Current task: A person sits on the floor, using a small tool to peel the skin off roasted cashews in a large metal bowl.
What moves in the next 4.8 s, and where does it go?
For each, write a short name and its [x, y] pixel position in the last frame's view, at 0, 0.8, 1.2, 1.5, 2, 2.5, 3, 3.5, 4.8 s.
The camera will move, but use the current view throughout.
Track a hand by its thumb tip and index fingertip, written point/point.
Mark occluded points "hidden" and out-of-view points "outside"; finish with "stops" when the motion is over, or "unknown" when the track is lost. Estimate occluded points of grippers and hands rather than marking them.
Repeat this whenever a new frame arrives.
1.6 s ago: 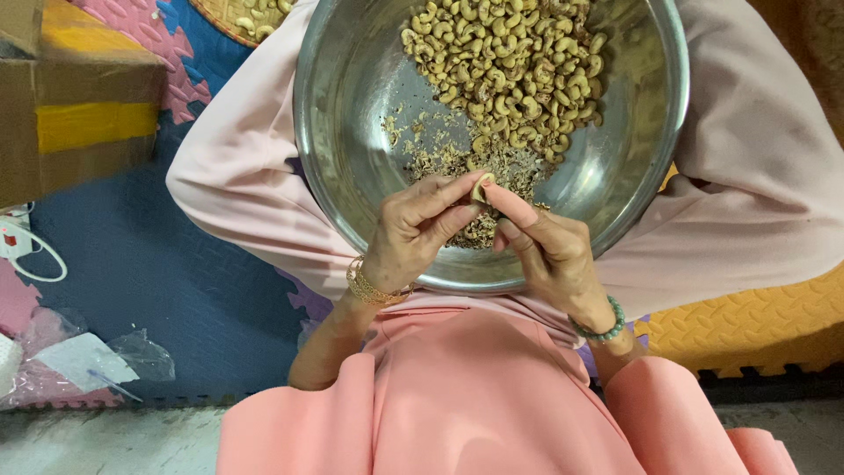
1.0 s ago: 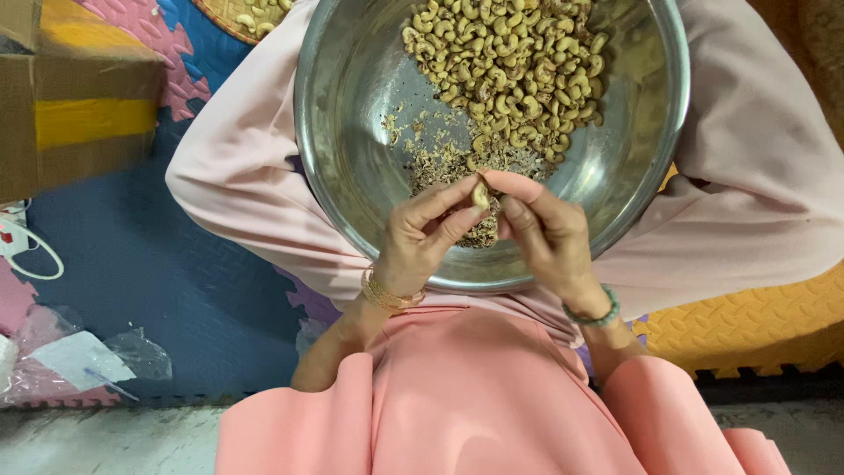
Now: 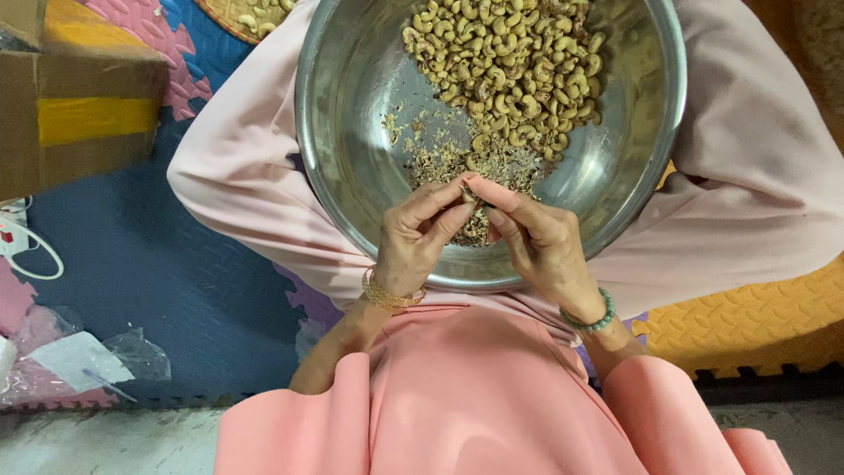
pale cashew nut: [470, 193] [471, 191] [465, 190] [474, 194] [474, 184] [474, 186] [479, 188] [478, 190] [478, 173]
small dark peeling knife: [484, 205] [483, 208] [475, 202] [490, 198] [485, 202] [484, 204] [493, 193] [497, 204] [512, 187]
left hand: [463, 209]/[465, 174] [465, 211]/[469, 184] [460, 208]/[463, 182] [465, 209]/[469, 180] [462, 202]/[468, 174] [461, 208]/[466, 180] [469, 203]/[469, 175] [474, 203]/[482, 174] [466, 192]/[471, 163]
right hand: [491, 210]/[472, 175] [491, 217]/[479, 169] [482, 211]/[467, 168] [495, 204]/[484, 161] [495, 213]/[490, 159] [495, 214]/[487, 166] [502, 201]/[493, 161] [511, 216]/[494, 182] [521, 193]/[505, 155]

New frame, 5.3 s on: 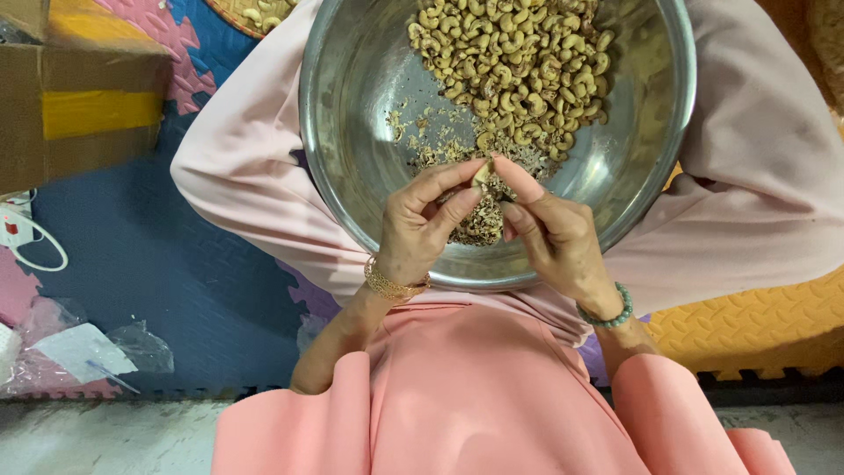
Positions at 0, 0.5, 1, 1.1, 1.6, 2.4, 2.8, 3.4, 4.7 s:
pale cashew nut: [481, 174] [487, 182] [483, 173] [482, 175] [476, 171] [488, 158] [486, 167] [482, 166] [480, 176]
small dark peeling knife: [502, 195] [502, 188] [498, 193] [498, 193] [489, 189] [541, 190] [511, 196] stops
left hand: [470, 194]/[478, 162] [477, 201]/[481, 172] [476, 197]/[477, 167] [474, 197]/[475, 168] [467, 192]/[465, 163] [472, 177]/[475, 142] [468, 174]/[477, 144] [465, 168]/[478, 144] [467, 181]/[474, 158]
right hand: [507, 207]/[500, 159] [509, 189]/[498, 147] [504, 202]/[501, 150] [502, 202]/[497, 151] [493, 194]/[485, 152] [530, 194]/[530, 143] [518, 208]/[513, 155] [516, 205]/[507, 155] [513, 204]/[501, 157]

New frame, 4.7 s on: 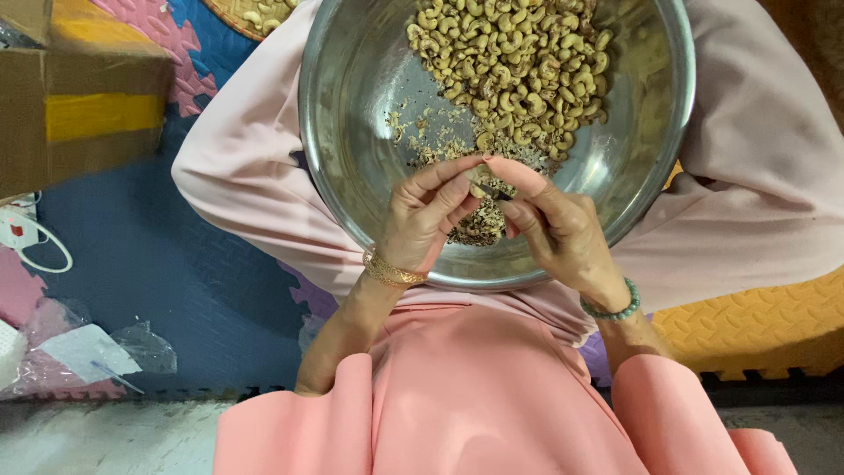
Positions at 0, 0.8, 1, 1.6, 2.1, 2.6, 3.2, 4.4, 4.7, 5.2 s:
small dark peeling knife: [501, 195] [526, 192] [533, 187] [511, 192] [509, 215] [497, 217] [506, 208] [509, 199] [503, 201] [502, 203]
left hand: [464, 181]/[471, 157] [467, 173]/[473, 144] [470, 184]/[480, 157] [469, 187]/[482, 162] [470, 188]/[484, 154] [473, 187]/[488, 162] [476, 192]/[488, 166] [469, 183]/[474, 161] stops
right hand: [510, 204]/[497, 157] [500, 192]/[506, 151] [501, 180]/[499, 159] [529, 198]/[496, 165] [518, 218]/[513, 163] [506, 227]/[504, 171] [511, 219]/[507, 171] [517, 209]/[505, 165] [502, 209]/[500, 158] [506, 211]/[503, 158]

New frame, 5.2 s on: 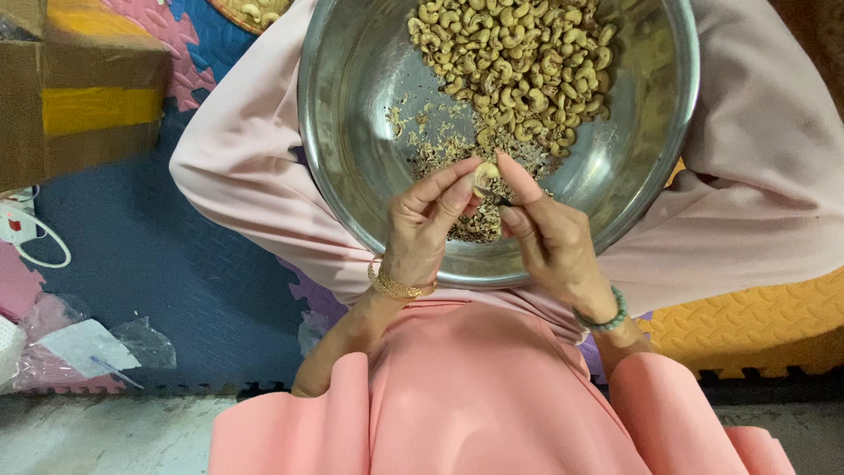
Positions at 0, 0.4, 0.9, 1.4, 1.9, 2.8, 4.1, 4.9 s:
small dark peeling knife: [502, 201] [507, 201] [509, 201] [509, 198] [512, 192] [507, 208] [497, 205] [485, 199]
left hand: [465, 187]/[473, 159] [465, 184]/[475, 152] [468, 187]/[476, 155] [463, 183]/[473, 151] [474, 186]/[491, 163] [474, 182]/[477, 152] [462, 193]/[466, 156] [455, 173]/[464, 156]
right hand: [507, 208]/[504, 155] [508, 209]/[503, 153] [509, 208]/[503, 160] [513, 206]/[509, 153] [524, 199]/[506, 153] [516, 217]/[502, 176] [505, 214]/[490, 181] [501, 208]/[480, 179]

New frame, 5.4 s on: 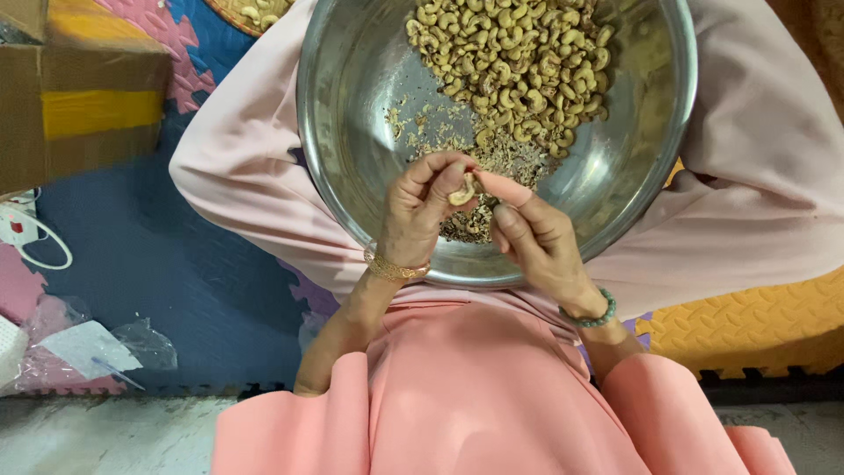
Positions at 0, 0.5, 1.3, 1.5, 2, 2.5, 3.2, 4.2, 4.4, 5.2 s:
pale cashew nut: [463, 193] [472, 167] [488, 194] [478, 193] [471, 179] [471, 187] [474, 191] [472, 182] stops
small dark peeling knife: [493, 203] [487, 204] [519, 187] [508, 186] [496, 198] stops
left hand: [454, 170]/[466, 155] [459, 180]/[468, 148] [478, 190]/[492, 177] [466, 179]/[480, 173] [474, 200]/[480, 163] [469, 203]/[476, 168] [471, 212]/[477, 175] [457, 188]/[474, 159] stops
right hand: [506, 209]/[487, 173] [497, 213]/[482, 179] [492, 196]/[489, 173] [505, 196]/[497, 159] [505, 210]/[492, 169] [506, 214]/[491, 178] [507, 214]/[490, 178] [505, 214]/[496, 161] [502, 213]/[494, 161] [500, 196]/[475, 167]

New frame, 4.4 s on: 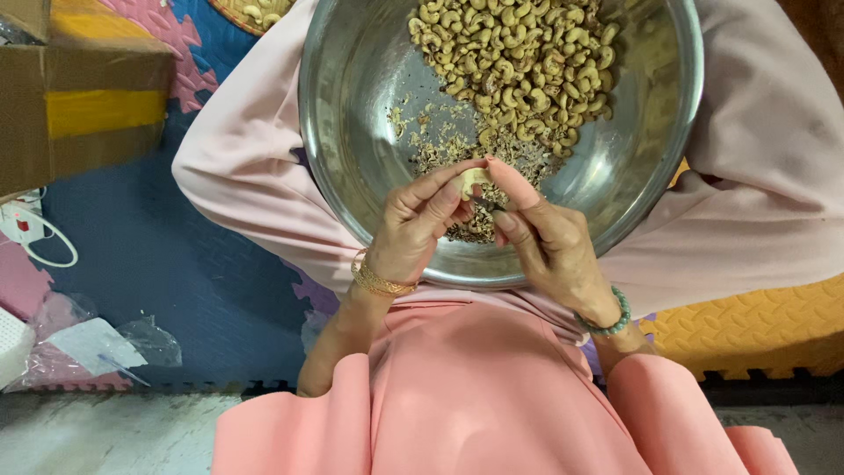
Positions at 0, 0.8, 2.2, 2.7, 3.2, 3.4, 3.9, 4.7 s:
small dark peeling knife: [489, 205] [492, 202] [490, 195] [493, 189] [498, 184] [514, 177] [502, 187] [493, 199]
right hand: [502, 214]/[494, 161] [500, 196]/[475, 167] [494, 197]/[478, 171] [498, 192]/[486, 153] [504, 189]/[488, 156] [520, 186]/[506, 146] [512, 193]/[501, 152] [510, 208]/[485, 172]

